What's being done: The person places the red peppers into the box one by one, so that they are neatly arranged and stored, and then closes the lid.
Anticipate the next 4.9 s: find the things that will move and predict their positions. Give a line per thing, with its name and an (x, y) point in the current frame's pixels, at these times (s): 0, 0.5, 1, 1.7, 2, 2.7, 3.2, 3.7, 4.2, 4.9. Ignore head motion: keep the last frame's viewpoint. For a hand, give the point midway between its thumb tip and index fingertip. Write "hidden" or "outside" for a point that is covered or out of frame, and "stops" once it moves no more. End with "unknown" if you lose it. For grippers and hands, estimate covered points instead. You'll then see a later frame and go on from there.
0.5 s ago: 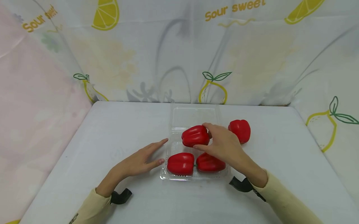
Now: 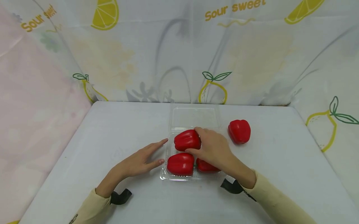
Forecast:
right hand: (188, 144) (186, 144) (187, 148) (187, 151) (188, 151) (193, 146) (202, 140) (212, 135) (221, 131) (232, 128)

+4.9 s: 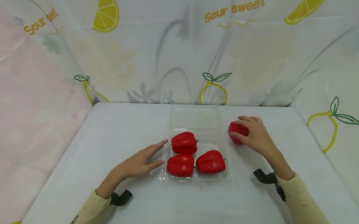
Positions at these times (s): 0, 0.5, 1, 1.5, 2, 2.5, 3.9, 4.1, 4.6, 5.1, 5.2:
red bell pepper: (238, 132) (240, 131) (240, 130) (241, 131) (241, 132) (241, 133) (227, 130) (223, 131) (215, 135) (211, 137) (211, 138)
right hand: (232, 129) (235, 129) (238, 131) (240, 132) (239, 132) (239, 132) (226, 130) (222, 131) (214, 135) (209, 138) (209, 138)

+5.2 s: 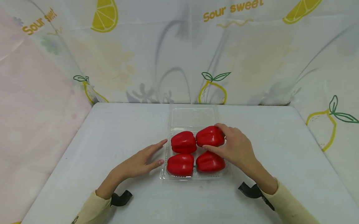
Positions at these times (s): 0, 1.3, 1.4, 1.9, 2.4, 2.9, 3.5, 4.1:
right hand: (208, 138) (205, 140) (205, 142) (205, 142) (209, 139) (215, 126) (218, 117) (217, 119)

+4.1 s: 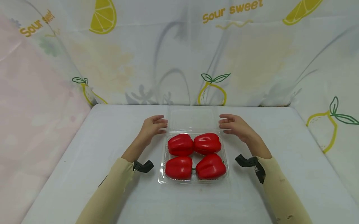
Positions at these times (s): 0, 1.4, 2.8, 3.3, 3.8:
clear plastic clamshell box: (194, 146) (194, 149) (195, 155) stops
left hand: (162, 119) (158, 131) (162, 162) stops
right hand: (217, 120) (225, 130) (223, 161) stops

